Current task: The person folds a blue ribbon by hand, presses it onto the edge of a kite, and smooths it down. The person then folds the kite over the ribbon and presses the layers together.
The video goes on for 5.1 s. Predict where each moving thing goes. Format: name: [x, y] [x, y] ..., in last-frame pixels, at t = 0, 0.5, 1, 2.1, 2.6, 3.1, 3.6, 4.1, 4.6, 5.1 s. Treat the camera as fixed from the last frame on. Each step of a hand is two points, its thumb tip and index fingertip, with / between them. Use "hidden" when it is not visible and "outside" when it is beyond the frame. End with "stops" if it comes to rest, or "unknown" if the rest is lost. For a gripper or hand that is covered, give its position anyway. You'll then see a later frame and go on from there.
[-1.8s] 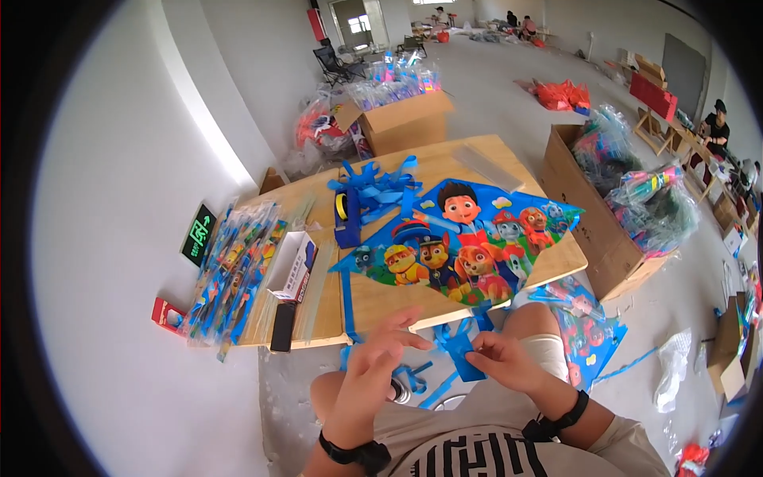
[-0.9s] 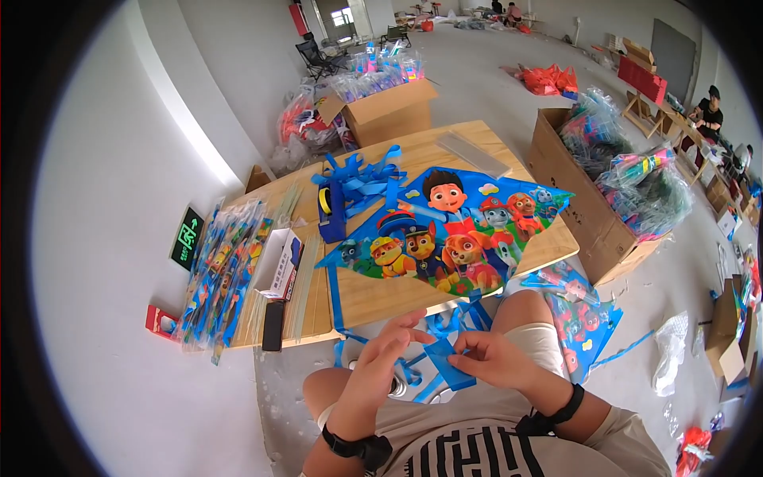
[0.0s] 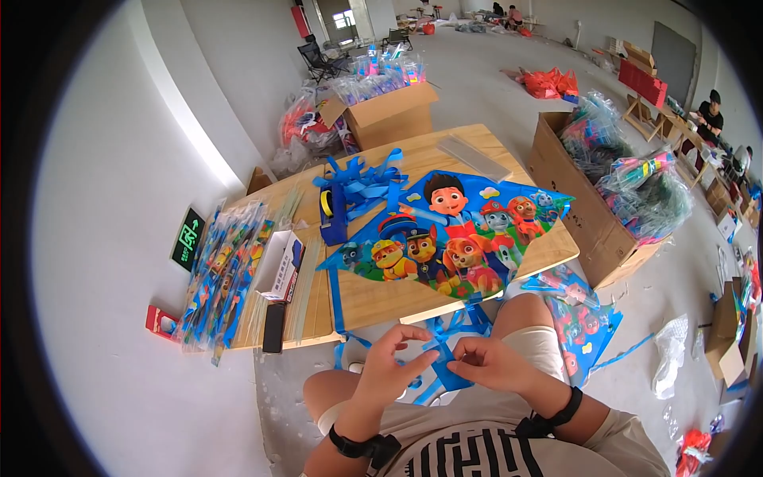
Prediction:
blue ribbon tail: [448, 366] [468, 357] [491, 312] [493, 304] stops
left hand: [430, 355]/[425, 340] [458, 343]/[451, 323] [490, 286]/[487, 284] [490, 281]/[486, 278] [491, 280]/[486, 279] [491, 280]/[486, 280] [489, 280]/[485, 278] [491, 280]/[486, 278] [493, 281]/[489, 279] [485, 279]/[477, 272]
right hand: [449, 368]/[455, 368] [470, 360]/[475, 361] [497, 312]/[497, 320] [497, 305]/[497, 311] unknown

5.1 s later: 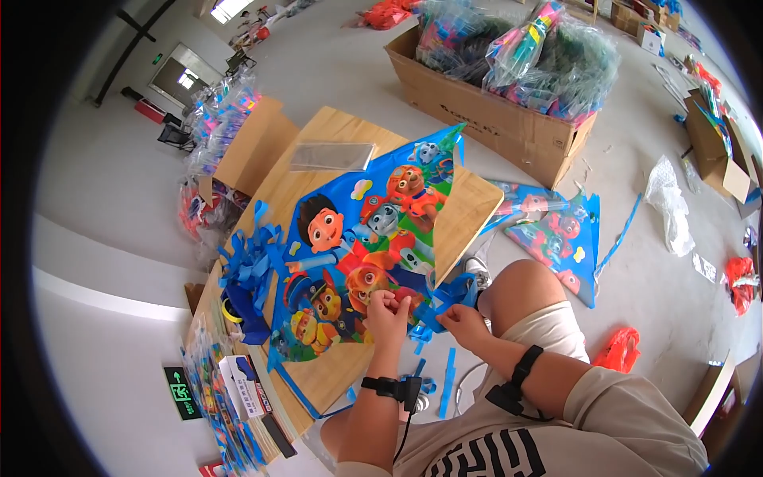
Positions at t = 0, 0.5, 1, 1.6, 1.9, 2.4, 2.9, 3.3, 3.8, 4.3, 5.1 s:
blue cartoon-print kite: [354, 254] [354, 254] [354, 254] [354, 254] [354, 254] [354, 254] [354, 254] [354, 254] [354, 254] [353, 259] [372, 262]
left hand: [407, 298]/[392, 298] [413, 324]/[410, 303] [405, 317]/[404, 301] [282, 349]/[280, 341] [308, 282]/[296, 266] [279, 280]/[276, 275] [272, 377]/[265, 372] [274, 370]/[265, 367] [266, 365]/[263, 368] [247, 370]/[245, 366] [356, 400]/[350, 395]

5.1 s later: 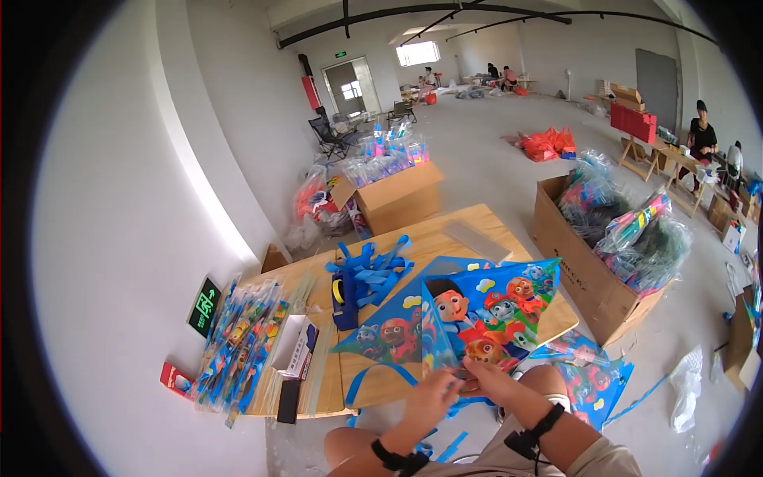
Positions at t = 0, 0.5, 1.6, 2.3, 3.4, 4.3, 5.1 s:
blue cartoon-print kite: [477, 324] [486, 340] [551, 310] [461, 351] [453, 392] [454, 393] [484, 378]
left hand: [461, 383]/[454, 380] [459, 407]/[460, 399] [417, 367]/[417, 353] [402, 399]/[405, 361] [408, 414]/[389, 407] [397, 427]/[372, 422] [406, 436]/[387, 425]
right hand: [465, 364]/[459, 369] [521, 369]/[512, 358] [718, 251]/[719, 246] [562, 291]/[557, 281] [549, 366]/[536, 324] [499, 333]/[510, 332] [507, 292]/[512, 303]

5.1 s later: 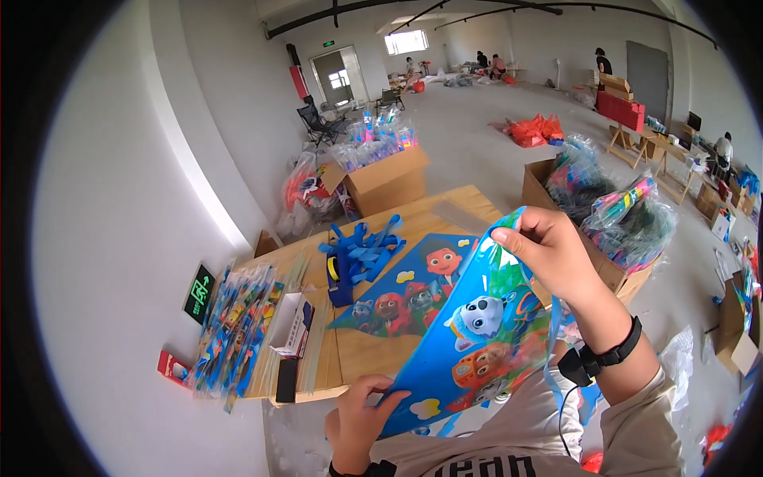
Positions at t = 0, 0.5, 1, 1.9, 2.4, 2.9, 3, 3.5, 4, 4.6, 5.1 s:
blue cartoon-print kite: [477, 343] [471, 351] [468, 354] [451, 354] [437, 359] [412, 332] [410, 334] [371, 326] [437, 299] [456, 300] [450, 296]
left hand: [406, 394]/[387, 382] [408, 407]/[398, 401] [398, 405]/[388, 405] [383, 395]/[374, 395] [354, 395]/[344, 395] [333, 367]/[323, 368] [327, 370]/[316, 371] [287, 359]/[278, 364] [378, 296]/[373, 301] [413, 294]/[405, 299] [411, 295]/[404, 300]
right hand: [495, 235]/[500, 249] [485, 255]/[502, 266] [483, 251]/[491, 262] [526, 284]/[528, 286] [475, 364]/[472, 335] [474, 376]/[468, 360] [474, 380]/[469, 364] [486, 380]/[480, 370] [533, 317]/[530, 315] [480, 310]/[480, 292] [440, 333]/[441, 306]

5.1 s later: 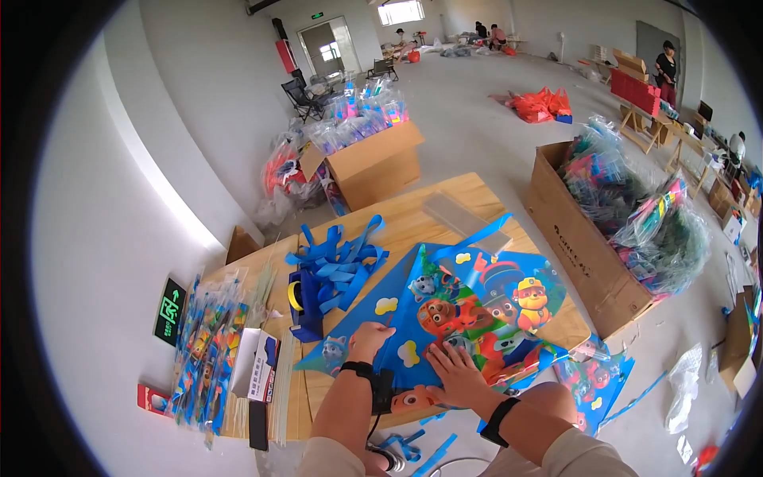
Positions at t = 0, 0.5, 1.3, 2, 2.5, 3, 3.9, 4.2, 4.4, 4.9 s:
left hand: [395, 330]/[387, 333] [392, 328]/[383, 335] [388, 338]/[382, 340] [390, 338]/[382, 339] [428, 386]/[414, 364] [404, 399]/[384, 377] [370, 381]/[363, 384] [373, 376]/[366, 379] [372, 377]/[365, 381] [362, 379]/[356, 383]

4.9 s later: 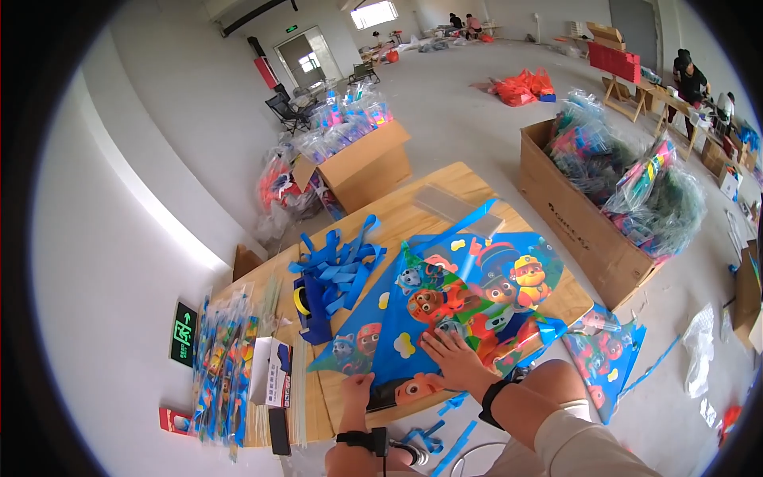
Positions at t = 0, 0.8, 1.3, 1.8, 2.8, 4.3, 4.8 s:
left hand: [373, 374]/[368, 378] [373, 374]/[367, 380] [373, 375]/[368, 380] [425, 374]/[409, 351] unknown
right hand: [428, 376]/[425, 341] [427, 376]/[425, 342] [428, 376]/[425, 342] [429, 375]/[425, 342] [452, 364]/[449, 333] [518, 366]/[522, 339] [567, 324]/[572, 317]

